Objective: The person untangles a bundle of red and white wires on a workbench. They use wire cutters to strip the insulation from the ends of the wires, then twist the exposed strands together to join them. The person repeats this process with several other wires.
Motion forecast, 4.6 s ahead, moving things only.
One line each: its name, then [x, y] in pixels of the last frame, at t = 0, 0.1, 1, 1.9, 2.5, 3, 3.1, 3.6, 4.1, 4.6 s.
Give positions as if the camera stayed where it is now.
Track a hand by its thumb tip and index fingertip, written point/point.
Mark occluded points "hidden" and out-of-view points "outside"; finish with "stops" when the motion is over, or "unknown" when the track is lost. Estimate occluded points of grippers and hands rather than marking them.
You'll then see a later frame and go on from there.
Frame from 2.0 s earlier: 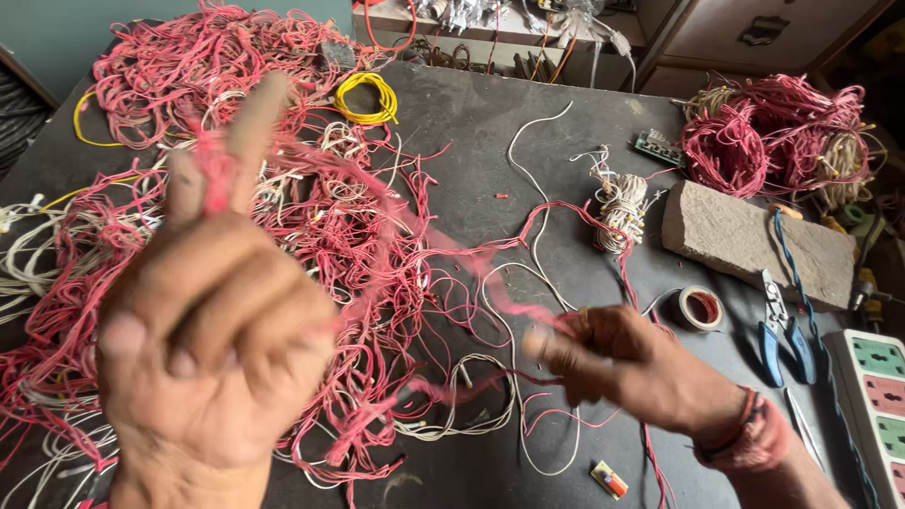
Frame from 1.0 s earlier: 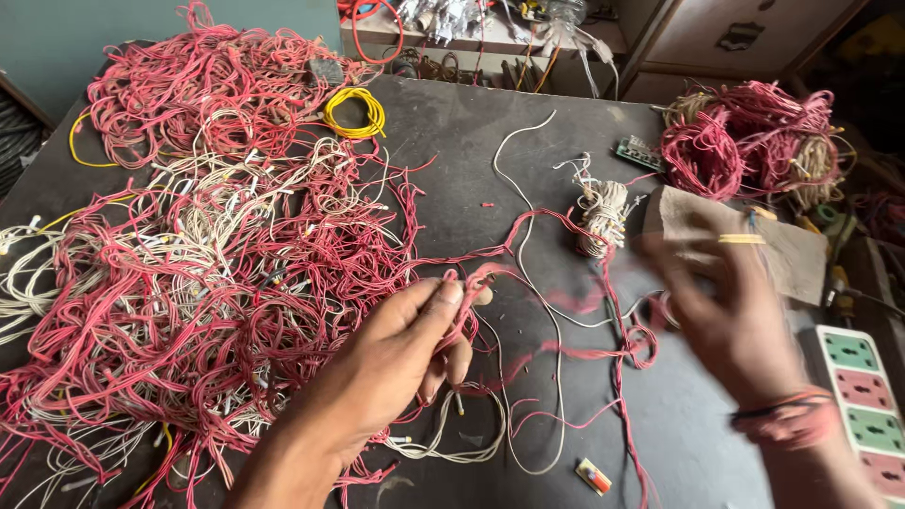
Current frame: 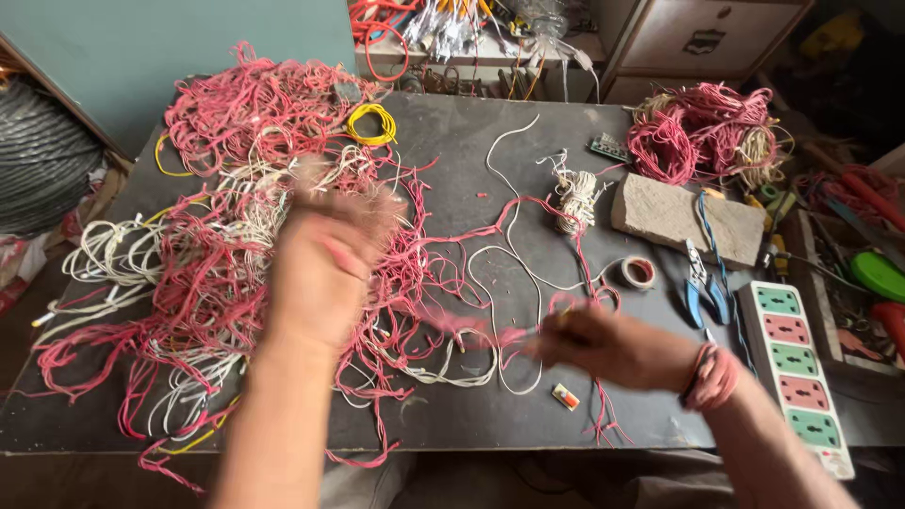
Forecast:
red twisted wire: [353, 266] [429, 331] [319, 266] [486, 272] [524, 290] [316, 228] [303, 300] [478, 298] [360, 235] [300, 263]
left hand: [334, 199]/[325, 152] [410, 207]/[428, 188] [218, 161]/[258, 128] [441, 253]/[557, 257] [491, 270]/[603, 278] [208, 165]/[289, 143] [211, 172]/[270, 140] [475, 277]/[472, 287] [313, 197]/[395, 176] [217, 181]/[245, 155]
right hand: [540, 349]/[545, 349] [517, 361]/[520, 361] [565, 263]/[595, 326] [425, 373]/[418, 338] [430, 331]/[435, 301] [471, 307]/[475, 347] [481, 320]/[483, 353] [516, 296]/[506, 325] [501, 300]/[507, 336] [492, 270]/[462, 367]

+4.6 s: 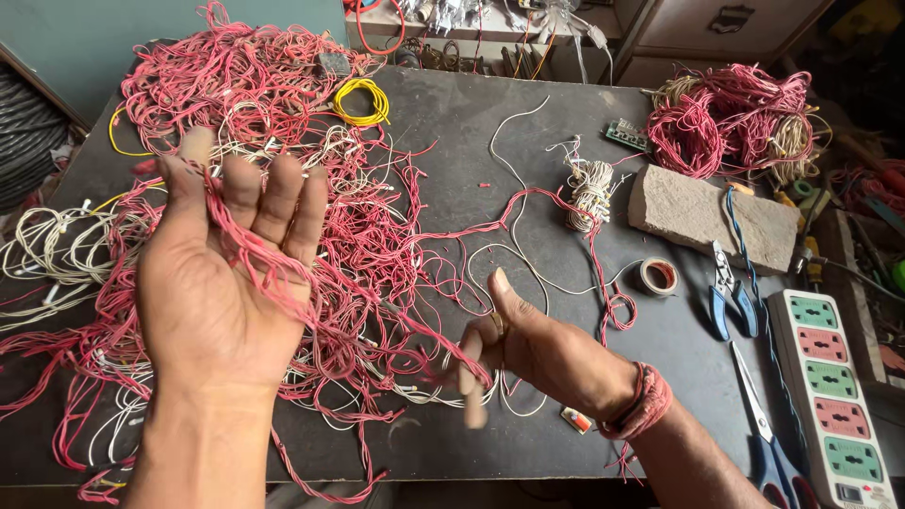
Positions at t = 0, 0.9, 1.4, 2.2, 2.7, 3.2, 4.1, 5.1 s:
red twisted wire: [269, 269] [449, 312] [281, 183] [313, 249] [507, 352] [287, 235] [287, 240] [293, 194]
left hand: [163, 167]/[204, 135] [401, 254]/[528, 302] [276, 150]/[279, 112] [238, 168]/[310, 128] [508, 293]/[551, 335] [230, 180]/[258, 137] [188, 153]/[262, 105] [333, 193]/[357, 198]
right hand: [497, 279]/[460, 389] [522, 312]/[514, 351] [489, 396]/[470, 398] [472, 406]/[487, 411] [560, 274]/[564, 269] [456, 461]/[436, 440] [452, 433]/[442, 432] [469, 391]/[476, 438]

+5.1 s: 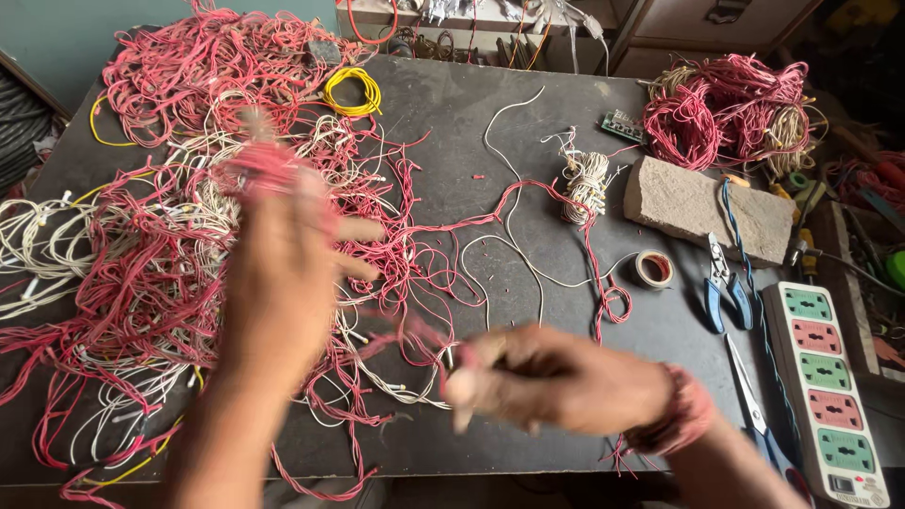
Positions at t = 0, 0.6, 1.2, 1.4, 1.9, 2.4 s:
red twisted wire: [280, 184] [451, 309] [444, 275] [485, 395] [324, 228] [161, 227]
left hand: [322, 184]/[347, 189] [426, 252]/[515, 257] [469, 287]/[453, 289] [457, 346]/[443, 390] [258, 220]/[397, 145] [84, 170]/[171, 91]
right hand: [462, 385]/[470, 432] [532, 269]/[518, 291] [508, 320]/[530, 314] [545, 276]/[547, 297] [441, 317]/[442, 309] [491, 360]/[476, 371]

